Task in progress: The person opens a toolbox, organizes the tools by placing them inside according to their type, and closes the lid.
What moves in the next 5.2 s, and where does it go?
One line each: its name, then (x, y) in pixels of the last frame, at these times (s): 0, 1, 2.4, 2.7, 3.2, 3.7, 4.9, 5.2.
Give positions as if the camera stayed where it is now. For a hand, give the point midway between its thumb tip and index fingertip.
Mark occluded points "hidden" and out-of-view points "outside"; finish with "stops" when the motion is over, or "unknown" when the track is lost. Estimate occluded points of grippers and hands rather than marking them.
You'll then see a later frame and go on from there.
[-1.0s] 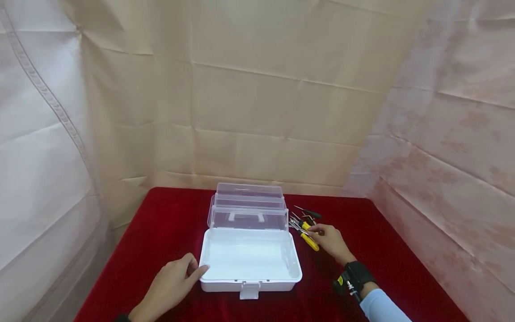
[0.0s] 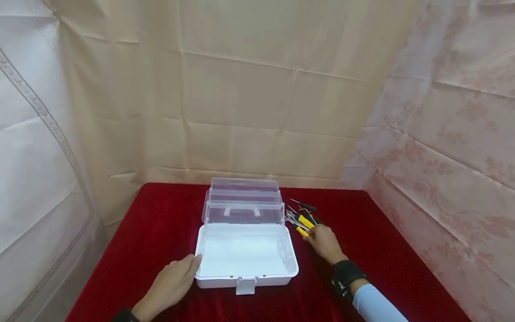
yellow-handled screwdriver: (300, 231) (312, 229) (310, 226) (308, 224) (306, 225) (301, 228) (289, 236) (289, 238)
right hand: (307, 238) (316, 239) (320, 232) (319, 233) (315, 234) (312, 236) (300, 244) (299, 244)

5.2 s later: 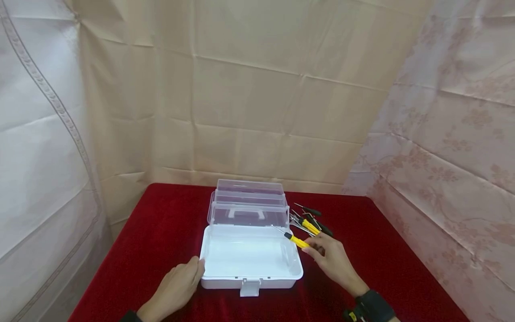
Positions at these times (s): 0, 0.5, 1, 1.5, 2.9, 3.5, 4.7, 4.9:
yellow-handled screwdriver: (295, 240) (291, 243) (287, 245) (282, 249) (270, 259) (264, 266) hidden hidden
right hand: (304, 247) (301, 250) (297, 253) (293, 256) (282, 264) (276, 268) (285, 252) (312, 233)

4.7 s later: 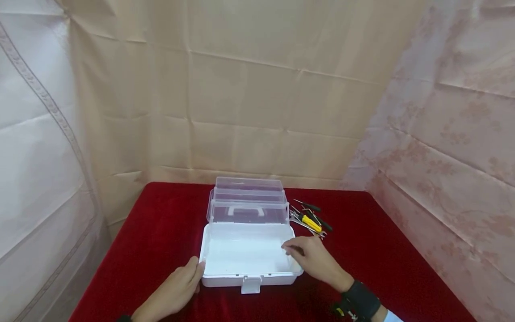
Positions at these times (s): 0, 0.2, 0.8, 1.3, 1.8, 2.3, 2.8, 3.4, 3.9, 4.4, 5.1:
yellow-handled screwdriver: (309, 219) (309, 219) (309, 220) (309, 220) (312, 223) (321, 226) (322, 225) (323, 225) (324, 226) (322, 226) (320, 227)
right hand: (286, 249) (312, 229) (319, 229) (319, 230) (321, 232) (329, 234) stops

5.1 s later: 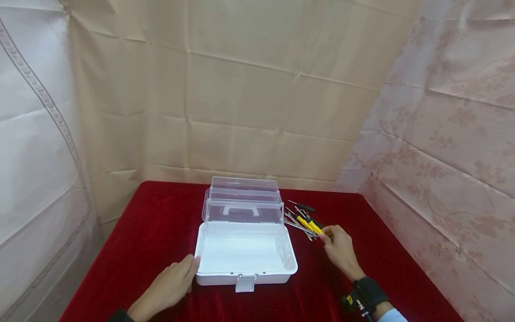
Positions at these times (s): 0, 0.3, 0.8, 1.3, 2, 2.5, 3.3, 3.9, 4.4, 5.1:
yellow-handled screwdriver: (314, 226) (313, 226) (313, 226) (313, 228) (308, 230) (305, 231) (297, 234) (290, 236) (283, 239) (273, 246)
right hand: (322, 233) (322, 234) (323, 235) (320, 235) (316, 237) (314, 238) (305, 241) (300, 243) (293, 246) (284, 252)

